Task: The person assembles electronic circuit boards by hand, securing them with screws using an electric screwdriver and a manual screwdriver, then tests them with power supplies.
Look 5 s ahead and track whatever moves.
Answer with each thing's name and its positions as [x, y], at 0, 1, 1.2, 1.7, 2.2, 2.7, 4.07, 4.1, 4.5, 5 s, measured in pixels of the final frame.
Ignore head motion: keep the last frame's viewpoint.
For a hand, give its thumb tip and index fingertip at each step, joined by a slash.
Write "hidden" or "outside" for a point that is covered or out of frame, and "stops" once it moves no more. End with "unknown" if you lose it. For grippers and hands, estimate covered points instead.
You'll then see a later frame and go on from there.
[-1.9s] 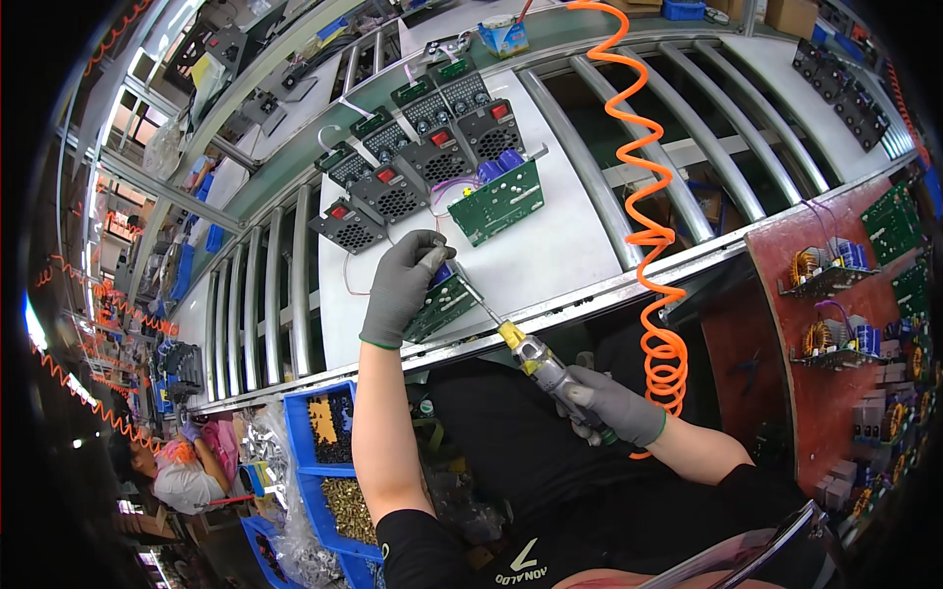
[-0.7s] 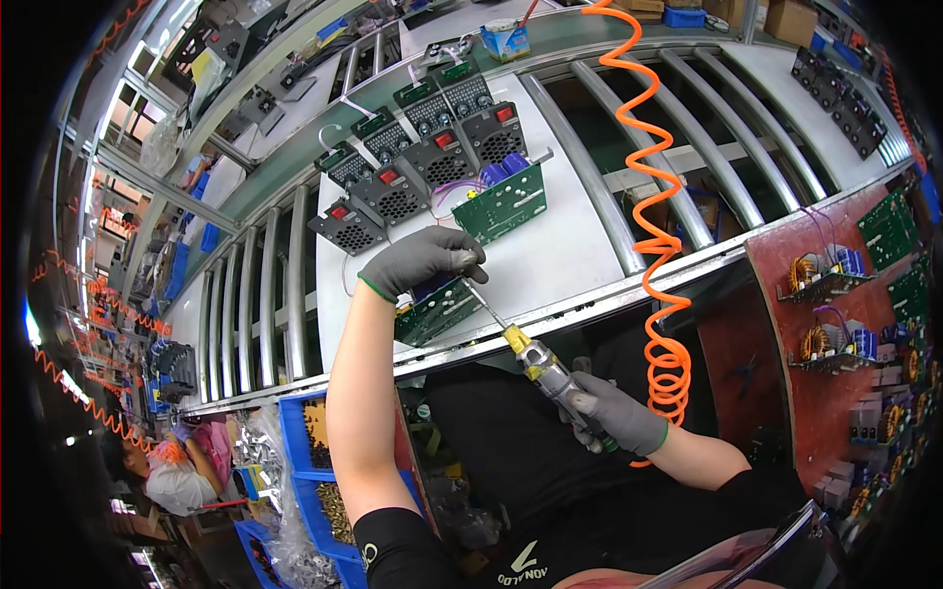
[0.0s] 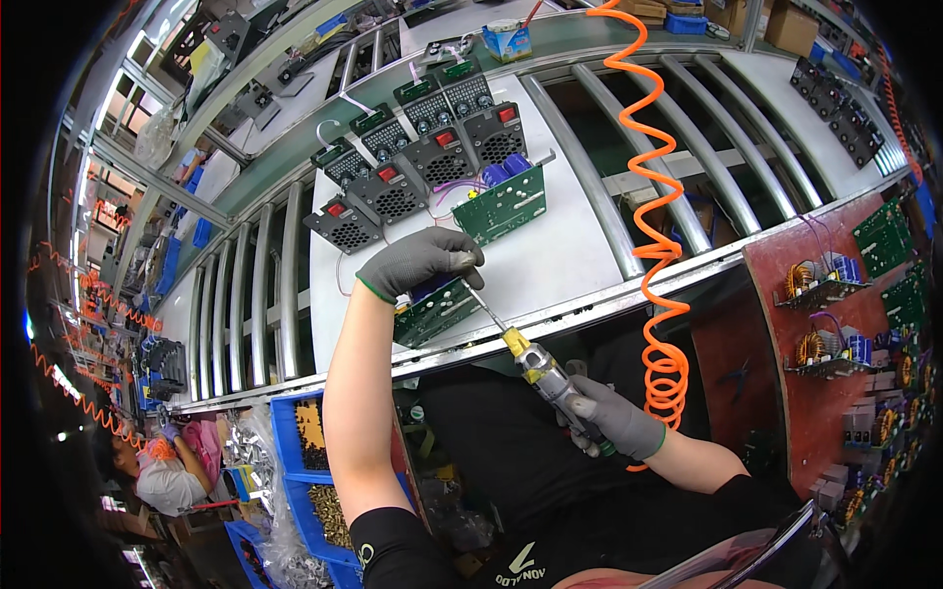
electric screwdriver with yellow collar: [550, 381] [544, 389] [543, 386] [543, 385] [543, 384] [545, 388] [705, 293] [706, 296] hidden hidden
green circuit board with blue capacitors: [435, 312] [434, 311] [434, 311] [436, 311] [439, 314] [440, 312] [374, 291] [374, 292] [366, 292] [366, 292]
green circuit board with blue capacitors: [500, 203] [500, 203] [500, 203] [500, 203] [500, 203] [500, 203] [500, 203] [500, 203] [527, 189] [538, 281]
dark metal power supply chassis with fan: [488, 124] [488, 124] [488, 124] [488, 124] [488, 124] [488, 124] [488, 124] [488, 124] [473, 112] [533, 157]
left hand: [475, 262]/[478, 265] [477, 261]/[481, 265] [478, 260]/[480, 263] [487, 240]/[483, 263] [492, 237]/[461, 267] [490, 238]/[461, 267] [372, 274]/[363, 238] [376, 266]/[366, 230] [518, 189]/[508, 157] [516, 304]/[516, 259]
right hand: [568, 400]/[557, 404] [563, 399]/[545, 416] [561, 401]/[546, 417] [562, 397]/[549, 413] [564, 387]/[548, 414] [566, 380]/[547, 408] [690, 268]/[686, 256] [674, 252]/[671, 242] [486, 129]/[468, 113] [570, 165]/[558, 161]

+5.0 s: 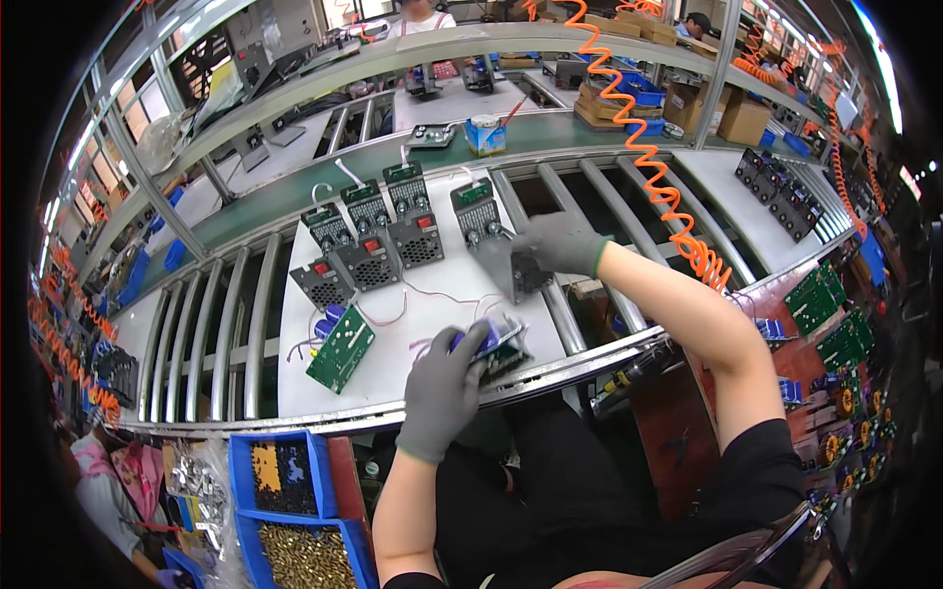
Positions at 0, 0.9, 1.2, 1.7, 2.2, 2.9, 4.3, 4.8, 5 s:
electric screwdriver with yellow collar: hidden [633, 386] [633, 386] [633, 386] [633, 386] [633, 386] [642, 363] [615, 422] [526, 488]
green circuit board with blue capacitors: [497, 349] [473, 429] [482, 423] [474, 356] [462, 358] [477, 354] [478, 317] stops
dark metal power supply chassis with fan: [498, 247] [462, 346] [462, 346] [460, 339] [462, 365] [476, 362] [487, 345] stops
left hand: [477, 366]/[480, 329] [488, 436]/[464, 416] [449, 455]/[435, 443] [444, 383]/[386, 340] [438, 404]/[392, 342] [439, 397]/[396, 334] [309, 472]/[303, 470] [276, 459]/[275, 463] [277, 463]/[278, 471]
right hand: [528, 256]/[519, 252] [499, 427]/[479, 403] [531, 413]/[508, 387] [525, 355]/[503, 322] [505, 360]/[488, 325] [532, 317]/[532, 278] [649, 369]/[643, 335] [635, 417]/[633, 397] [568, 472]/[551, 449]

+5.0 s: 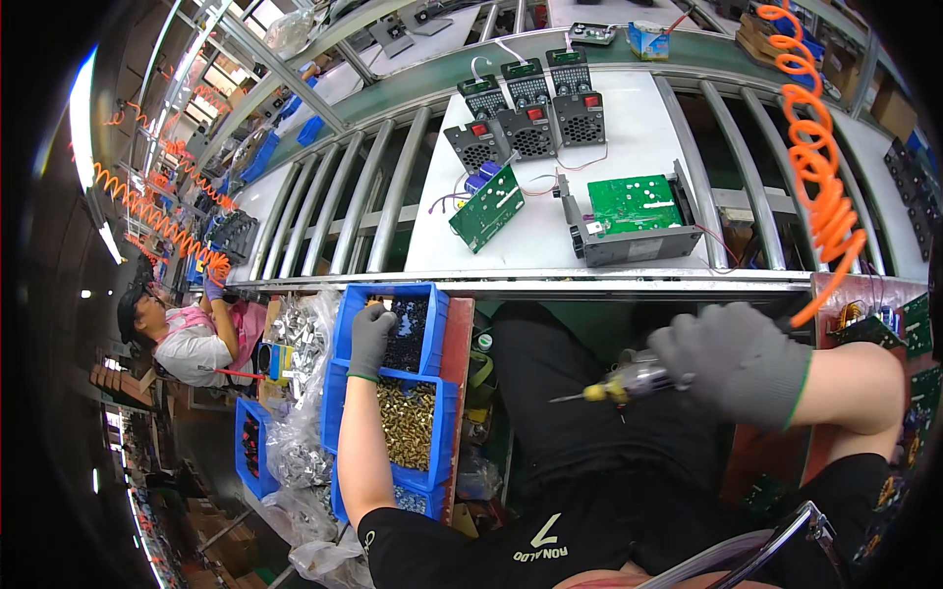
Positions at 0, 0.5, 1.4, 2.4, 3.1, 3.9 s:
electric screwdriver with yellow collar: [651, 377] [624, 340] [644, 364] [704, 334] [678, 353] [654, 367]
green circuit board with blue capacitors: [634, 205] [634, 205] [634, 205] [634, 205] [616, 203] [603, 213]
dark metal power supply chassis with fan: [634, 239] [634, 239] [634, 239] [634, 239] [616, 234] [607, 242]
left hand: [390, 316]/[389, 325] [396, 325]/[400, 319] [491, 328]/[507, 315] [661, 248]/[654, 214] [627, 160]/[600, 171] [627, 159]/[601, 182]
right hand: [692, 376]/[684, 345] [658, 350]/[660, 320] [664, 391]/[681, 355] [743, 361]/[682, 358] [698, 377]/[675, 373] [671, 396]/[659, 384]

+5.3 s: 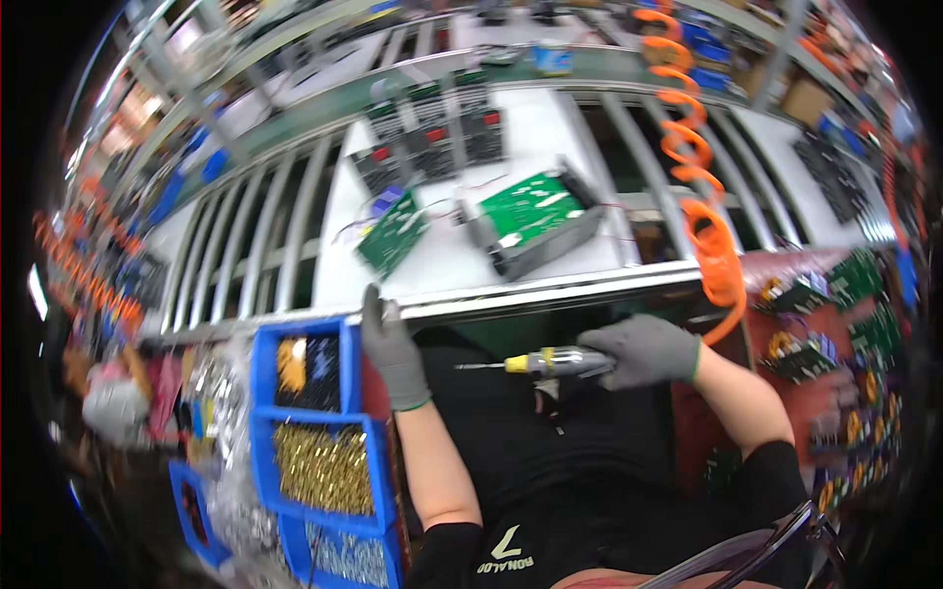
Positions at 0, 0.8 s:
electric screwdriver with yellow collar: [567, 361] [677, 294]
left hand: [396, 303]/[377, 288] [497, 221]/[472, 200]
right hand: [607, 381]/[592, 348] [672, 271]/[677, 266]

